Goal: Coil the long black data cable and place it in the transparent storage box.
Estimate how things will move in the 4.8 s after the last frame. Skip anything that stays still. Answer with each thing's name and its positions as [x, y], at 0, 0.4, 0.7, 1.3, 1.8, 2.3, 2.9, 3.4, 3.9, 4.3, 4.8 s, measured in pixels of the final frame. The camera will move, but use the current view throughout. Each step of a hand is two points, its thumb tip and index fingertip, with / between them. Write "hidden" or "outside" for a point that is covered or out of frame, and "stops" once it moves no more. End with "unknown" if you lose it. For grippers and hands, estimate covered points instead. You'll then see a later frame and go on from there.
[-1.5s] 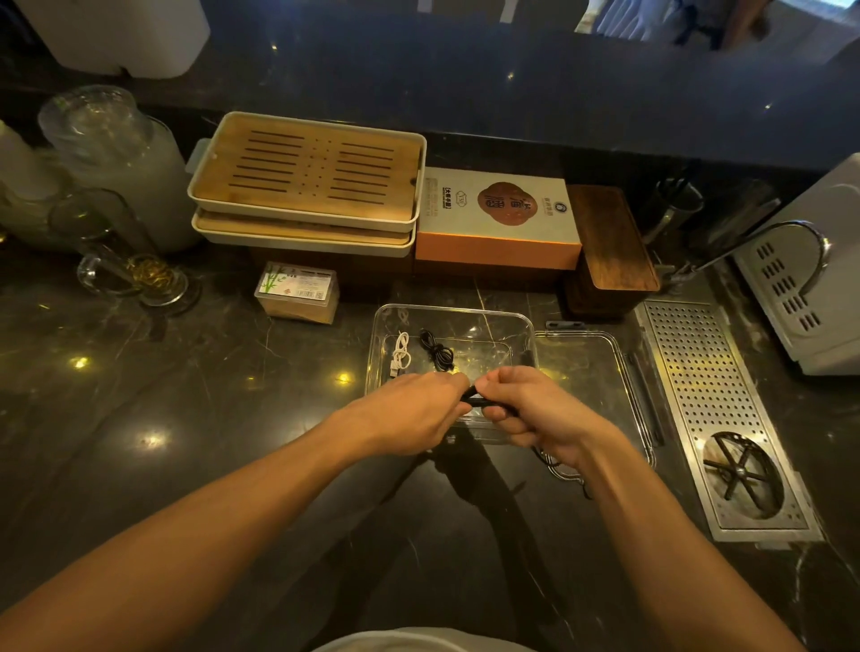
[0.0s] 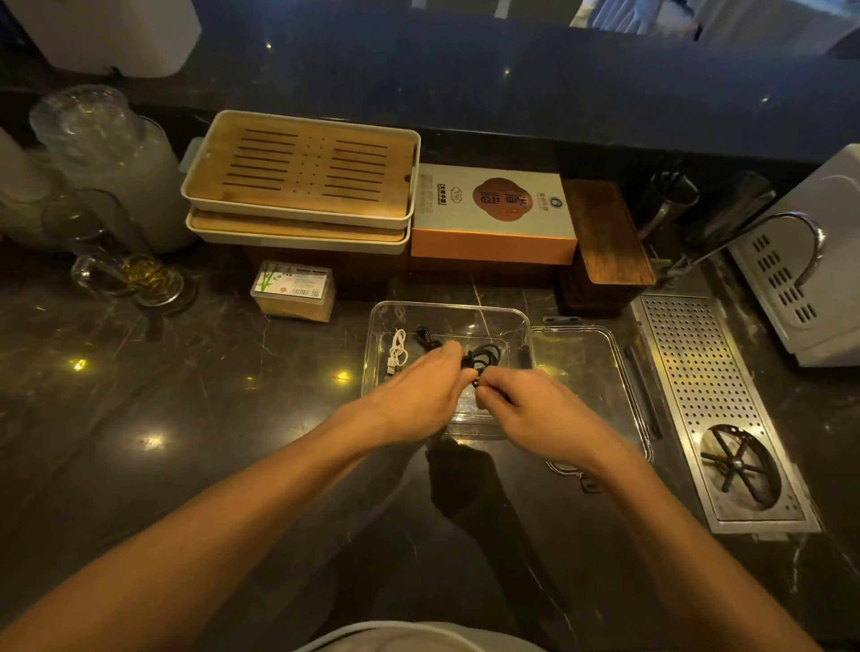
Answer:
long black data cable: [478, 363] [481, 378] [501, 383] [515, 351] [492, 368] [532, 386] [484, 347] [499, 346] [501, 338] [486, 327] [489, 332]
left hand: [475, 368]/[464, 375] [482, 380]/[469, 391] [498, 396]/[493, 383] [512, 365]/[507, 377] [490, 380]/[484, 386] [516, 392]/[517, 408] [483, 338]/[495, 358] [488, 336]/[493, 333] [506, 342]/[501, 334] [474, 314]/[480, 332] [479, 318]/[492, 329]
right hand: [475, 388]/[478, 407] [483, 371]/[487, 381] [486, 367]/[490, 373] [487, 373]/[491, 398] [484, 389]/[502, 418] [509, 352]/[520, 382] [504, 338]/[494, 347] [510, 339]/[510, 352] [511, 340]/[512, 345] [498, 349]/[484, 341] [496, 322]/[489, 352]

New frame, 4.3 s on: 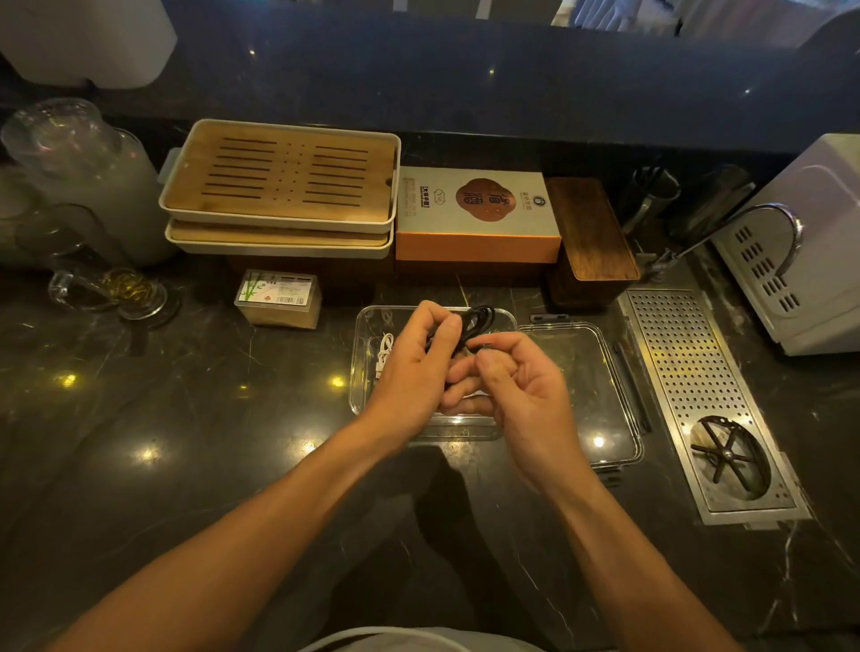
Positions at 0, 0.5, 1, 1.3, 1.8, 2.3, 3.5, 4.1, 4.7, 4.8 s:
long black data cable: [466, 331] [469, 335] [468, 338] [470, 341] [470, 349] [470, 339] [466, 361] [449, 360] [444, 368] [444, 365]
left hand: [455, 318]/[461, 336] [460, 321]/[473, 331] [462, 329]/[466, 342] [462, 331]/[469, 348] [478, 352]/[479, 356] [473, 340]/[477, 339] [453, 361]/[453, 368] [439, 352]/[454, 359] [436, 359]/[441, 363] [438, 363]/[441, 364]
right hand: [479, 352]/[466, 344] [477, 325]/[470, 356] [475, 330]/[467, 353] [480, 327]/[464, 342] [482, 339]/[462, 349] [478, 337]/[465, 339] [472, 337]/[462, 337] [461, 348]/[449, 353] [448, 355]/[446, 361] [448, 355]/[447, 361]

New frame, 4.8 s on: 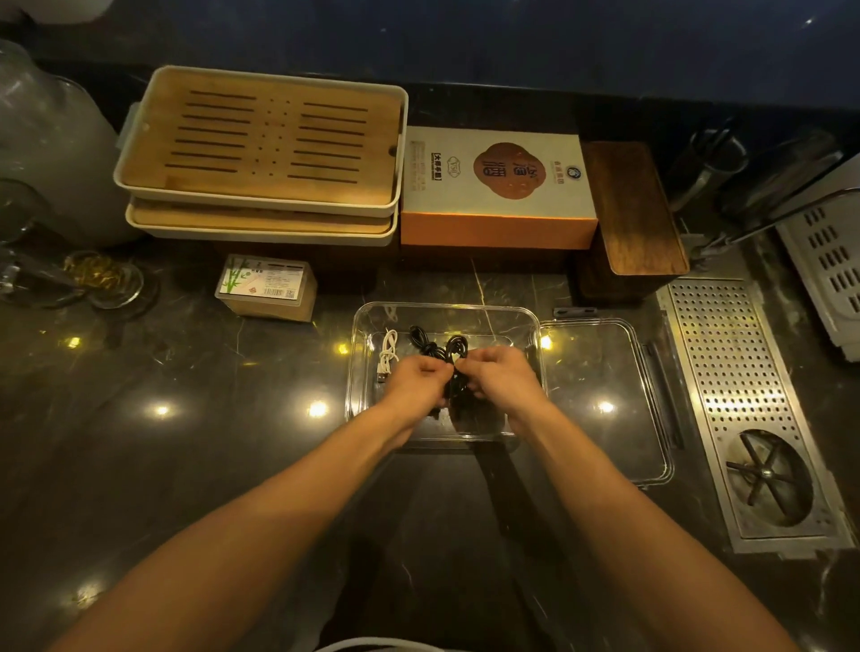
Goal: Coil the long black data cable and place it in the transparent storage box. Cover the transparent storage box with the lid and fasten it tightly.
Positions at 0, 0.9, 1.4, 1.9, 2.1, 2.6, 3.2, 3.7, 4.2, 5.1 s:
long black data cable: [454, 368] [435, 373] [439, 355] stops
transparent lid with dark latches: [603, 399] [603, 399] [603, 399] [603, 399] [603, 399] [597, 400] [628, 427] [682, 341] [571, 240] [450, 353]
left hand: [447, 369]/[451, 368] [431, 376]/[440, 379] [430, 358]/[442, 360] [520, 356]/[531, 352] [588, 392]/[580, 377] [601, 459]/[540, 416] [583, 452]/[577, 454] [576, 373]/[583, 375] [411, 214]/[459, 262] [372, 339]/[378, 314]
right hand: [459, 361]/[458, 369] [442, 358]/[443, 373] [454, 344]/[444, 344] [549, 338]/[537, 339] [625, 363]/[615, 357] [656, 409]/[684, 395] [702, 413]/[687, 412] [796, 326]/[775, 327] [681, 232]/[657, 225] [542, 340]/[568, 328]

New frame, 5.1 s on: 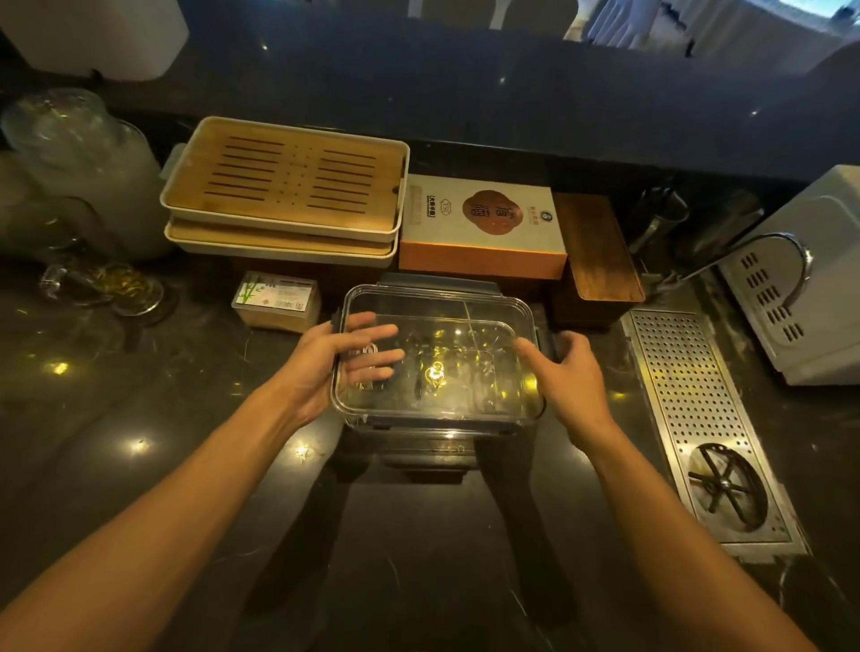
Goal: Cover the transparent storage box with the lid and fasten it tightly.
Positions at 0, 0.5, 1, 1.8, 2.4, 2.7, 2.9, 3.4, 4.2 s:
transparent lid with dark latches: [439, 355] [437, 366] [437, 369] stops
left hand: [373, 337]/[378, 319] [361, 342]/[366, 341] [355, 350]/[355, 362] [349, 352]/[342, 350] [350, 351]/[350, 351] [373, 338]/[358, 311] [433, 333]/[425, 296] [445, 342]/[432, 307] [443, 347]/[435, 305]
right hand: [518, 343]/[542, 338] [523, 350]/[522, 373] [525, 348]/[523, 377] [521, 361]/[522, 370] [514, 360]/[508, 377] [482, 381]/[527, 358] [465, 431]/[522, 371] [468, 448]/[532, 369] [449, 431]/[484, 358]

